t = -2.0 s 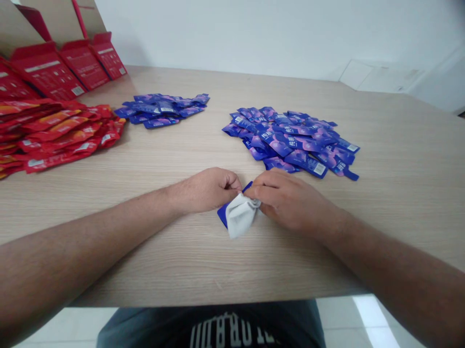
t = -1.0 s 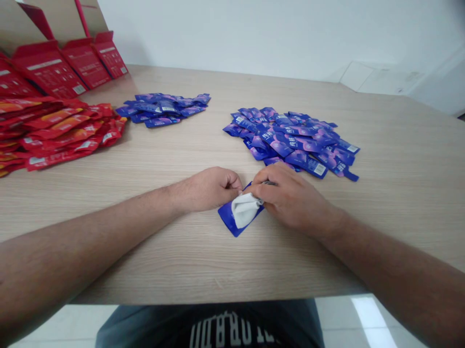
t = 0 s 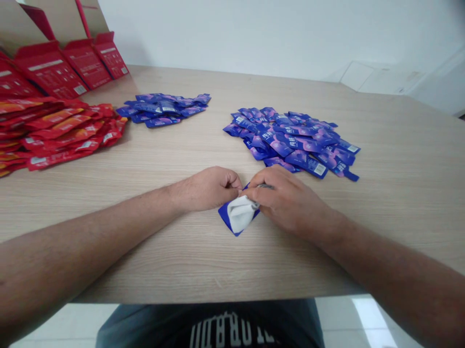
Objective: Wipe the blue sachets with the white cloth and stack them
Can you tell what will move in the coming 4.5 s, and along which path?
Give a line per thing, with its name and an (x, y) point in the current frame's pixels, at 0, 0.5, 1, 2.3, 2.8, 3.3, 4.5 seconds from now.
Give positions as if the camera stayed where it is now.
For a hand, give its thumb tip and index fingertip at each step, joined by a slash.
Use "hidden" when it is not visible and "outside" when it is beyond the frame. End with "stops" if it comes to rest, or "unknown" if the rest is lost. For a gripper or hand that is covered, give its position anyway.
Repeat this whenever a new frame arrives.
white cloth: (241, 213) (237, 217) (241, 217) (241, 219) (250, 203) (239, 218) (239, 213)
right hand: (251, 201)/(242, 201) (251, 202)/(241, 201) (254, 202)/(242, 202) (258, 200)/(244, 201) (262, 195)/(250, 194) (256, 200)/(243, 199) (251, 202)/(244, 202)

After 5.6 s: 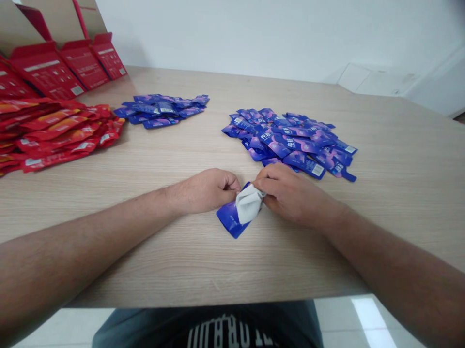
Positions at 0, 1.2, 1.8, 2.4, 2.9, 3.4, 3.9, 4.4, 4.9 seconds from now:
white cloth: (248, 203) (265, 166) (272, 159) (266, 168) (262, 172) (242, 208) (224, 235) (244, 203) (228, 235)
blue sachet: (235, 214) (227, 189) (223, 197) (223, 200) (224, 202) (229, 211) (224, 206) (231, 211) (224, 209)
left hand: (235, 197)/(236, 202) (226, 178)/(223, 182) (225, 188)/(222, 182) (228, 203)/(219, 188) (227, 189)/(222, 193) (233, 194)/(232, 199) (235, 195)/(233, 199) stops
right hand: (261, 198)/(248, 197) (276, 171)/(269, 165) (278, 165)/(273, 158) (275, 173)/(268, 164) (274, 177)/(266, 169) (256, 197)/(244, 195) (243, 210)/(233, 209) (250, 198)/(240, 197) (245, 208)/(235, 208)

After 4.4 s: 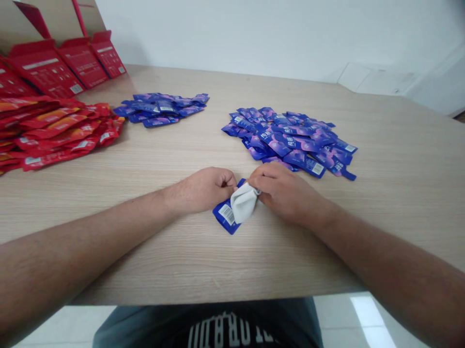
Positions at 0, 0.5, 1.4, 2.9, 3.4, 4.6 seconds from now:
white cloth: (244, 202) (228, 234) (241, 204) (230, 230) (240, 209) (230, 228)
right hand: (250, 197)/(240, 196) (245, 207)/(234, 207) (251, 198)/(242, 198) (248, 209)/(238, 209) (253, 202)/(243, 203) (249, 208)/(240, 208)

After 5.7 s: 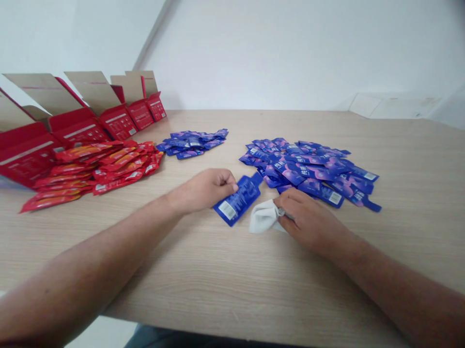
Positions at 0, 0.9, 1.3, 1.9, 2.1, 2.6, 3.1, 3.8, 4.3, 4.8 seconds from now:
white cloth: (264, 217) (259, 228) (257, 225) (254, 228) (255, 228) (273, 227) (284, 224) (281, 249) (277, 261) (284, 255)
blue sachet: hidden hidden hidden (255, 151) (255, 148) (245, 190) (254, 235) (246, 228) (246, 240) (252, 237)
left hand: (239, 190)/(233, 195) (193, 132)/(190, 134) (241, 161)/(242, 160) (254, 152)/(250, 153) (246, 144)/(244, 142) (227, 184)/(236, 178) (231, 223)/(239, 224) (223, 213)/(227, 214) (247, 229)/(245, 235) (247, 222)/(247, 226)
right hand: (278, 214)/(269, 210) (276, 223)/(263, 221) (273, 221)/(260, 216) (271, 222)/(259, 218) (272, 223)/(260, 217) (285, 225)/(279, 221) (286, 229)/(281, 218) (285, 253)/(269, 240) (288, 259)/(269, 255) (294, 252)/(282, 247)

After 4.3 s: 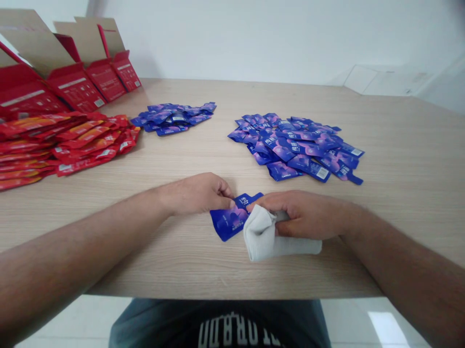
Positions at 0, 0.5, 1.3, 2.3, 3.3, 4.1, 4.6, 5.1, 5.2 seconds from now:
white cloth: (263, 234) (270, 228) (232, 244) (237, 247) (235, 248) (245, 228) (244, 228) (246, 229) (249, 217)
right hand: (273, 231)/(256, 228) (280, 225)/(269, 221) (250, 221)/(240, 223) (254, 219)/(242, 220) (251, 221)/(240, 221) (257, 213)/(245, 213) (259, 211)/(246, 211) (259, 213)/(247, 213) (261, 208)/(250, 208)

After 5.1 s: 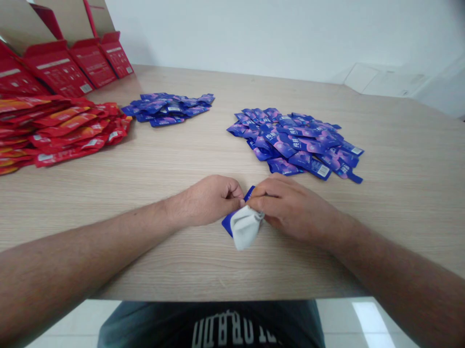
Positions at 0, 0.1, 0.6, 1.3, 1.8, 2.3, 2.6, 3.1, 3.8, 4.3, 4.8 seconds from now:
white cloth: (246, 227) (248, 215) (242, 237) (245, 229) (248, 219) (244, 227) (243, 231) (248, 217) (245, 224) (247, 219) (245, 225)

